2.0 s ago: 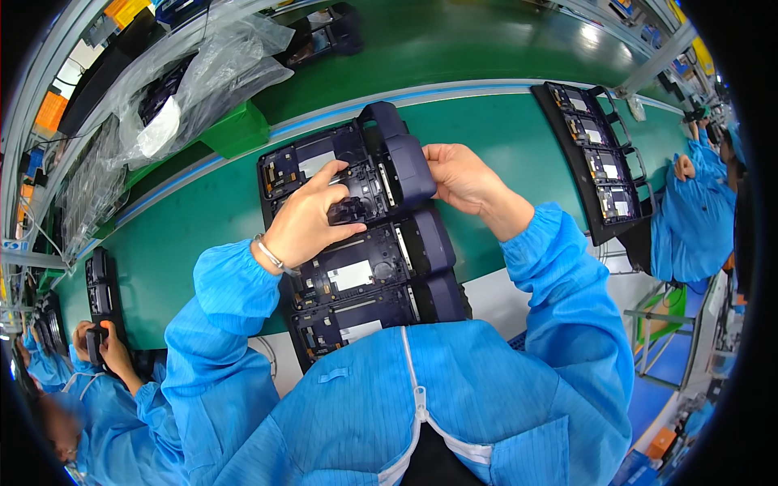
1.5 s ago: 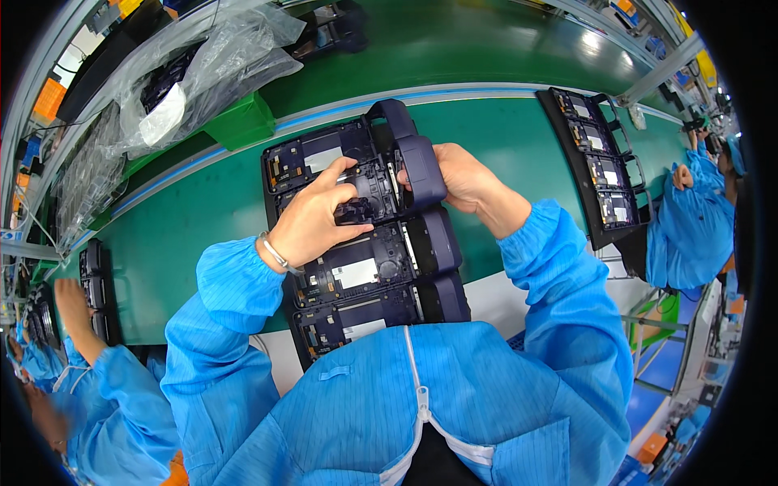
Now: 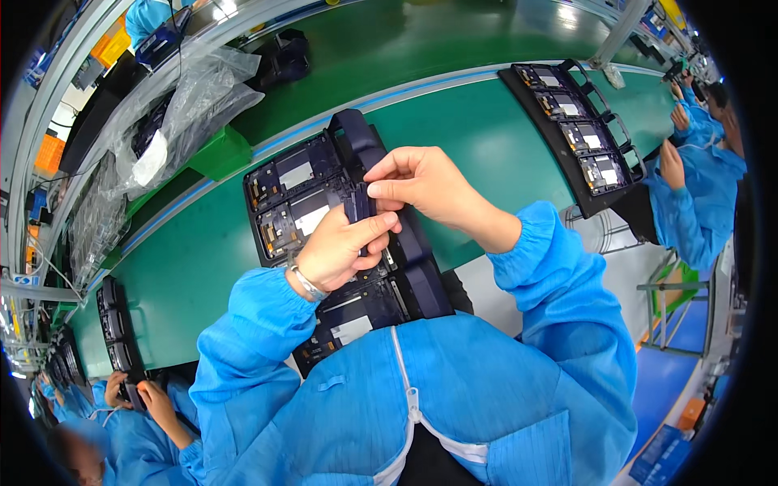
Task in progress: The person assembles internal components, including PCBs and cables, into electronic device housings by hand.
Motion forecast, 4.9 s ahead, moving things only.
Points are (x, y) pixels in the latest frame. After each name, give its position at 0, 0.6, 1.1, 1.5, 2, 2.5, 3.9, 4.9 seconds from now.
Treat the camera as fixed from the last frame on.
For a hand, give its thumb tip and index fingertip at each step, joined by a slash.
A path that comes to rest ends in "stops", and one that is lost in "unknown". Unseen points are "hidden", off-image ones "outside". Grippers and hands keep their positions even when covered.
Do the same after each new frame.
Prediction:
bundle of dark plastic strips: (357, 207) (340, 206) (344, 273) (345, 273) (342, 275) (341, 279) (360, 248) (334, 246)
thin dark plastic strip: (368, 200) (376, 202) (427, 224) (427, 217) hidden hidden hidden hidden
thin dark plastic strip: hidden hidden hidden hidden hidden hidden (368, 244) (390, 234)
left hand: (388, 213)/(395, 211) (373, 207)/(377, 206) (357, 285)/(338, 263) (361, 289)/(338, 271) (360, 291)/(342, 273) (358, 290)/(344, 274) (399, 263)/(393, 262) (370, 253)/(369, 244)
right hand: (376, 187)/(370, 180) (383, 185)/(382, 180) (430, 201)/(428, 205) (428, 191)/(426, 198) (408, 212)/(402, 207) (380, 228)/(381, 221) (378, 236)/(373, 223) (410, 224)/(400, 213)

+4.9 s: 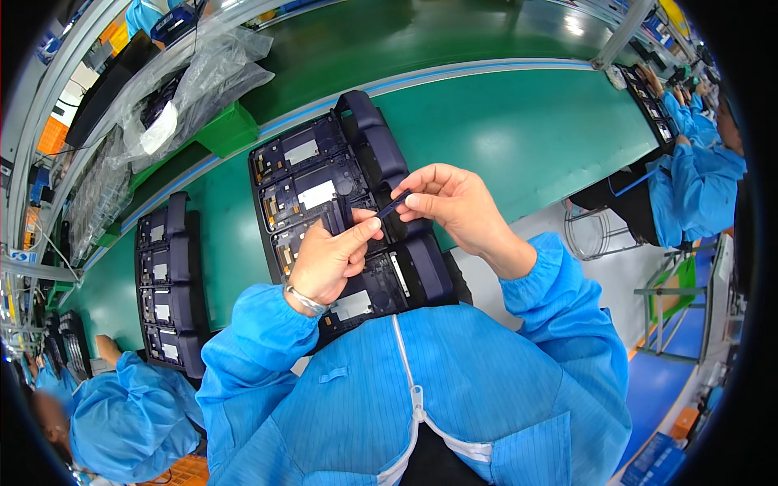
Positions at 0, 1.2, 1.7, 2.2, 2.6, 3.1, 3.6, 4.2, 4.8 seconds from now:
black foam tray: (345, 228) (345, 228) (345, 228) (345, 228) (345, 228) (345, 228) (348, 228) (341, 233) (512, 121)
dark device housing: (311, 146) (311, 146) (311, 146) (311, 146) (311, 146) (311, 146) (313, 146) (301, 147) (476, 47)
dark device housing: (326, 188) (326, 188) (326, 188) (326, 188) (326, 188) (326, 188) (329, 187) (320, 189) (500, 84)
dark device housing: (346, 241) (346, 241) (346, 241) (346, 241) (346, 241) (346, 241) (348, 235) (342, 240) (527, 128)
dark device housing: (368, 292) (371, 286) (372, 291) (367, 291) (367, 294) (372, 294) (369, 294) (364, 296) (547, 186)
bundle of dark plastic strips: (337, 216) (361, 316) (354, 324) (353, 324) (353, 327) (356, 326) (303, 303) (243, 253) (448, 107)
thin dark plastic strip: (393, 205) (449, 248) hidden hidden hidden hidden hidden hidden hidden
left hand: (372, 223)/(371, 216) (364, 327)/(356, 308) (358, 329)/(350, 317) (363, 330)/(345, 321) (352, 333)/(349, 318) (358, 331)/(354, 319) (327, 303)/(308, 289) (268, 254)/(264, 231) (476, 111)/(466, 117)
right hand: (413, 195)/(403, 185) (453, 251)/(448, 251) (440, 254)/(431, 252) (406, 279)/(405, 268) (403, 283)/(405, 265) (408, 264)/(407, 263) (453, 294)/(441, 278) (452, 279)/(444, 269) (581, 193)/(586, 186)

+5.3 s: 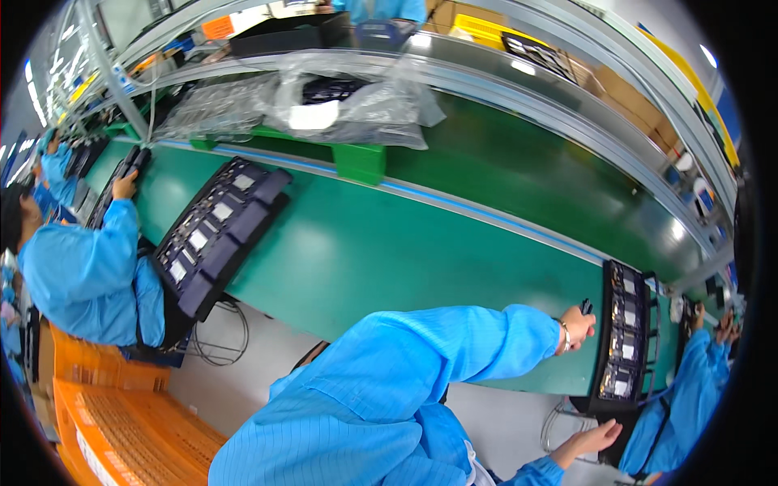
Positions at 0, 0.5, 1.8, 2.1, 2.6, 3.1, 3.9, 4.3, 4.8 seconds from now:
black foam tray: (219, 236) (219, 236) (220, 246) (229, 259) (306, 291) (392, 309) (402, 310) stops
dark device housing: (250, 181) (250, 181) (256, 182) (262, 186) (340, 212) (422, 227) (433, 236) stops
dark device housing: (231, 213) (231, 213) (234, 214) (244, 224) (326, 254) (412, 270) (427, 279) stops
dark device housing: (209, 242) (209, 242) (210, 249) (224, 262) (305, 299) (393, 317) (408, 329) stops
dark device housing: (187, 275) (187, 275) (184, 289) (199, 312) (284, 359) (376, 376) (391, 380) stops
bundle of dark plastic strips: (586, 307) (314, 261) (162, 311) (182, 339) (260, 391) (281, 325) (428, 277) (421, 265) (410, 217)
thin dark plastic strip: hidden hidden hidden hidden hidden hidden (452, 287) (457, 279) (519, 257)
left hand: (595, 316)/(590, 322) (334, 257)/(336, 290) (176, 314)/(174, 316) (198, 345)/(198, 345) (282, 401)/(290, 402) (299, 337)/(317, 333) (448, 293)/(451, 295) (446, 286)/(443, 285) (432, 246)/(425, 241)
right hand: (616, 418)/(620, 419) (553, 329)/(554, 314) (277, 290)/(281, 283) (274, 278)/(272, 269) (373, 325)/(364, 308) (459, 335)/(453, 323) (461, 276)/(457, 275) (475, 262)/(471, 268) (528, 247)/(520, 254)

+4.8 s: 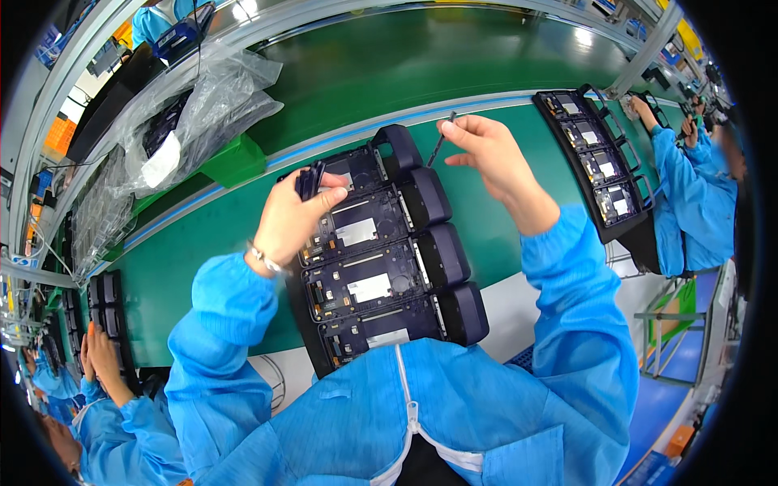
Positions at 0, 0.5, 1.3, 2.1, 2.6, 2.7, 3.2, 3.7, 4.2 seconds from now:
bundle of dark plastic strips: (309, 182) (344, 172) (338, 178) (340, 181) (347, 175) (346, 172) (368, 180) (362, 180) (368, 172)
thin dark plastic strip: (441, 140) (421, 132) hidden hidden hidden hidden hidden hidden hidden
thin dark plastic strip: hidden hidden hidden hidden hidden hidden (382, 176) (410, 173) (420, 162)
left hand: (347, 191)/(340, 190) (358, 194)/(342, 161) (355, 191)/(339, 173) (357, 195)/(342, 177) (361, 193)/(351, 168) (362, 190)/(353, 166) (397, 188)/(410, 188) (393, 184)/(398, 182) (403, 182)/(401, 179)
right hand: (444, 125)/(442, 135) (424, 114)/(421, 127) (393, 139)/(386, 140) (381, 152)/(383, 143) (427, 163)/(421, 156) (429, 165)/(424, 154) (392, 164)/(387, 158) (421, 147)/(424, 149) (427, 155)/(420, 145)

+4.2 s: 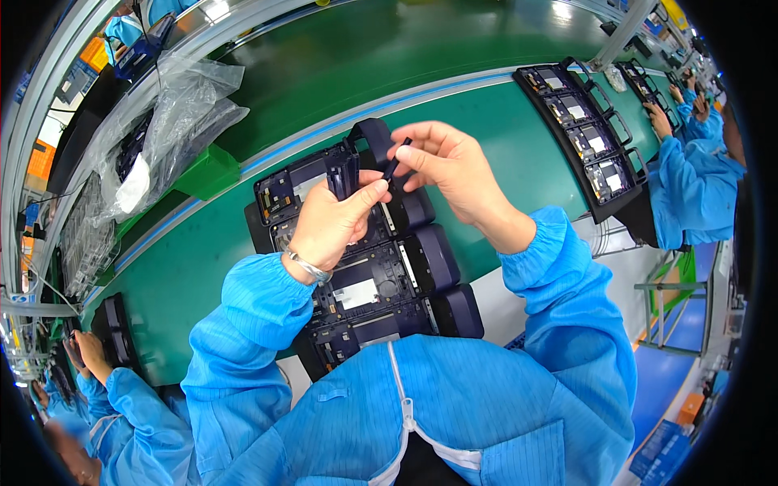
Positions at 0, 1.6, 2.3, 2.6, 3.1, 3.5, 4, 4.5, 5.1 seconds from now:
bundle of dark plastic strips: (343, 176) (351, 231) (347, 235) (352, 233) (334, 213) (361, 214) (360, 217) (345, 201) (339, 198)
thin dark plastic strip: hidden hidden hidden hidden hidden (385, 205) (391, 200) (405, 200) (401, 195)
left hand: (380, 184)/(379, 179) (362, 249)/(341, 228) (363, 250)/(344, 230) (365, 249)/(344, 230) (374, 232)/(364, 227) (387, 222)/(403, 220) (388, 215)/(395, 215) (364, 197)/(378, 203) (376, 198)/(376, 197)
right hand: (403, 153)/(396, 142) (422, 172)/(417, 175) (386, 204)/(388, 194) (398, 190)/(391, 185) (407, 174)/(396, 156) (392, 198)/(387, 191) (399, 196)/(394, 187) (422, 168)/(420, 168) (427, 191)/(419, 180)

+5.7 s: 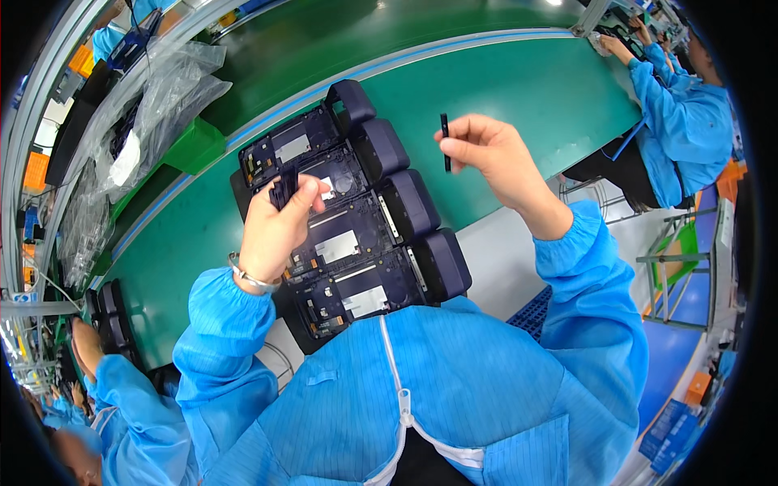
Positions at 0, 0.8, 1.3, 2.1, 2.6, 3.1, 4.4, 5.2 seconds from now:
bundle of dark plastic strips: (284, 190) (345, 249) (341, 248) (346, 242) (342, 235) (332, 217) (362, 314) (367, 312)
thin dark plastic strip: (446, 143) (441, 159) hidden hidden hidden hidden hidden hidden
thin dark plastic strip: hidden hidden hidden hidden hidden (385, 201) (475, 238) (476, 235)
left hand: (315, 184)/(324, 189) (362, 263)/(341, 244) (361, 263)/(343, 240) (364, 260)/(347, 238) (369, 247)/(350, 221) (368, 219)/(378, 216) (376, 327)/(350, 309) (380, 322)/(357, 311)
right hand: (444, 144)/(442, 145) (440, 154)/(440, 160) (392, 201)/(389, 195) (387, 191)/(385, 189) (397, 190)/(385, 173) (405, 185)/(399, 174) (481, 237)/(480, 236) (483, 234)/(476, 238)

